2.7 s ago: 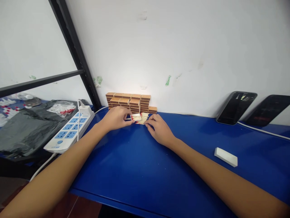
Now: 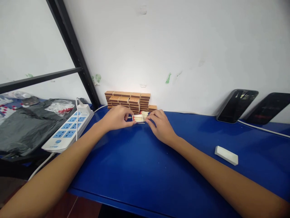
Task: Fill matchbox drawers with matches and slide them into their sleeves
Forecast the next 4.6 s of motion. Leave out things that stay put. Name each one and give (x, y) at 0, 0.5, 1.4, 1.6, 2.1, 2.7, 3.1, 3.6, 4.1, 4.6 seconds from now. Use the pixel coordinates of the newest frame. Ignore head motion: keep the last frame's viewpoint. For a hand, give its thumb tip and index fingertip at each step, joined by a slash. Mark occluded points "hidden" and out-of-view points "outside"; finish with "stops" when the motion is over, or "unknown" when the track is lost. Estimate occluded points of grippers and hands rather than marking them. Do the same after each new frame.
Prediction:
white matchbox drawer: (138, 119) (135, 115) (135, 117) (135, 117) (136, 117) (135, 116) (135, 116) (136, 116) (137, 118) (142, 123)
right hand: (147, 120)/(145, 121) (145, 125)/(142, 124) (144, 126)/(144, 127) (144, 126)/(144, 127) (144, 126)/(144, 128) (145, 126)/(145, 127) (145, 125)/(145, 127) (145, 125)/(146, 127) (146, 122)/(146, 123) (147, 120)/(147, 121)

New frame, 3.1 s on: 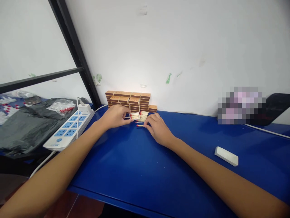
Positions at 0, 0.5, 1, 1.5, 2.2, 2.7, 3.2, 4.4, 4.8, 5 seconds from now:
white matchbox drawer: (135, 116) (135, 116) (136, 118) (142, 123) (139, 118) (137, 114) (137, 115) (142, 122) (142, 119) (135, 111)
left hand: (133, 120)/(130, 116) (133, 121)/(131, 116) (134, 122)/(132, 117) (139, 127)/(134, 124) (136, 121)/(135, 117) (135, 118)/(133, 113) (134, 118)/(133, 114) (140, 125)/(138, 121) (139, 123)/(138, 119) (134, 115)/(132, 113)
right hand: (144, 125)/(145, 127) (145, 125)/(145, 127) (146, 122)/(146, 123) (147, 120)/(146, 121) (146, 121)/(145, 121) (143, 125)/(140, 123) (142, 126)/(141, 125) (146, 120)/(146, 122) (148, 119)/(146, 119) (145, 123)/(142, 120)

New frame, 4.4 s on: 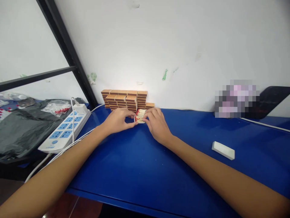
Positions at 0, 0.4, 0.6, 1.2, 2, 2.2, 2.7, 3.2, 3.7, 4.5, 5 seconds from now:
white matchbox drawer: (140, 120) (139, 117) (132, 110) (133, 110) (139, 120) (140, 122) (139, 125) stops
small bunch of red-tipped matches: hidden hidden hidden (138, 123) (142, 116) (141, 120) hidden hidden hidden hidden hidden
left hand: (138, 123)/(136, 119) (136, 121)/(135, 117) (131, 113)/(129, 111) (131, 114)/(130, 112) (137, 123)/(136, 119) (138, 126)/(137, 122) (138, 129)/(137, 126) (138, 129)/(137, 126) (139, 129)/(137, 126) (139, 128)/(138, 124) (139, 125)/(138, 125)
right hand: (144, 118)/(144, 120) (146, 117)/(144, 116) (143, 121)/(140, 118) (141, 124)/(138, 122) (145, 116)/(144, 118) (143, 119)/(142, 120) (144, 123)/(135, 124) (141, 122)/(139, 122) (140, 125)/(139, 127) (145, 123)/(141, 123) (144, 121)/(141, 121)

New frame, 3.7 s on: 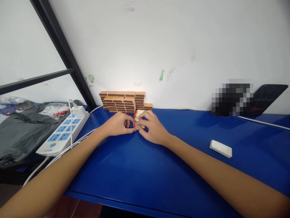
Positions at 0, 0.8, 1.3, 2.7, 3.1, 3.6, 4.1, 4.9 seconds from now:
white matchbox drawer: (139, 126) (139, 125) (138, 126) (144, 121) (145, 121) (147, 131) (146, 119) (117, 88)
orange matchbox sleeve: (148, 105) (148, 105) (148, 105) (155, 120) (156, 120) (150, 130) (146, 120) (117, 89)
left hand: (137, 130)/(136, 127) (137, 129)/(136, 125) (137, 125)/(136, 126) (143, 128)/(142, 122) (144, 128)/(143, 120) (151, 142)/(151, 123) (143, 126)/(144, 116) (116, 91)/(115, 86)
right hand: (139, 126)/(137, 128) (143, 124)/(139, 124) (142, 122)/(140, 121) (157, 120)/(160, 126) (160, 119)/(161, 119) (154, 129)/(148, 124) (153, 133)/(153, 118) (152, 133)/(148, 131)

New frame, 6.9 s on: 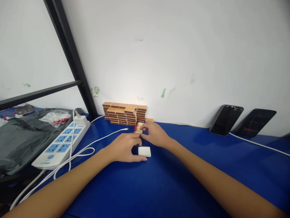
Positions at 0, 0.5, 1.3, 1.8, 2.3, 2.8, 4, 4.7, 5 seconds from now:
white matchbox drawer: (145, 151) (144, 154) (138, 140) (133, 134) (134, 136) (135, 135) (133, 133) (132, 133) (132, 131)
small bunch of red-tipped matches: (140, 131) (144, 137) (140, 140) (142, 138) (142, 137) (145, 134) (142, 134) (141, 135) (140, 136)
left hand: (146, 160)/(139, 149) (143, 161)/(138, 152) (137, 145)/(135, 140) (131, 142)/(128, 133) (133, 143)/(130, 135) (134, 142)/(130, 134) (132, 138)/(129, 132) (131, 137)/(128, 132) (131, 136)/(127, 131)
right hand: (140, 134)/(141, 132) (145, 136)/(146, 137) (140, 141)/(141, 141) (144, 140)/(146, 139) (146, 139)/(146, 139) (148, 132)/(148, 133) (147, 136)/(147, 137) (145, 137)/(146, 138) (143, 137)/(144, 137)

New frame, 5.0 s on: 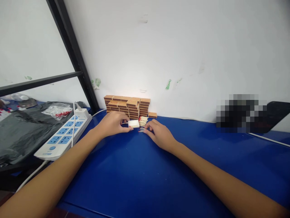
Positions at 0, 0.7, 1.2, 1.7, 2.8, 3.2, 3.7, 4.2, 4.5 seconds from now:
white matchbox drawer: (134, 124) (134, 126) (136, 129) (137, 129) (133, 130) (135, 132) (134, 131) (138, 135) (139, 135)
small bunch of red-tipped matches: hidden hidden hidden (146, 128) (144, 132) (144, 131) (143, 132) (139, 135) (139, 135)
left hand: (132, 129)/(128, 125) (132, 131)/(129, 126) (135, 134)/(131, 129) (136, 134)/(132, 129) (132, 134)/(128, 130) (134, 137)/(130, 132) (132, 135)/(128, 131) (136, 140)/(133, 135) (136, 140)/(134, 135)

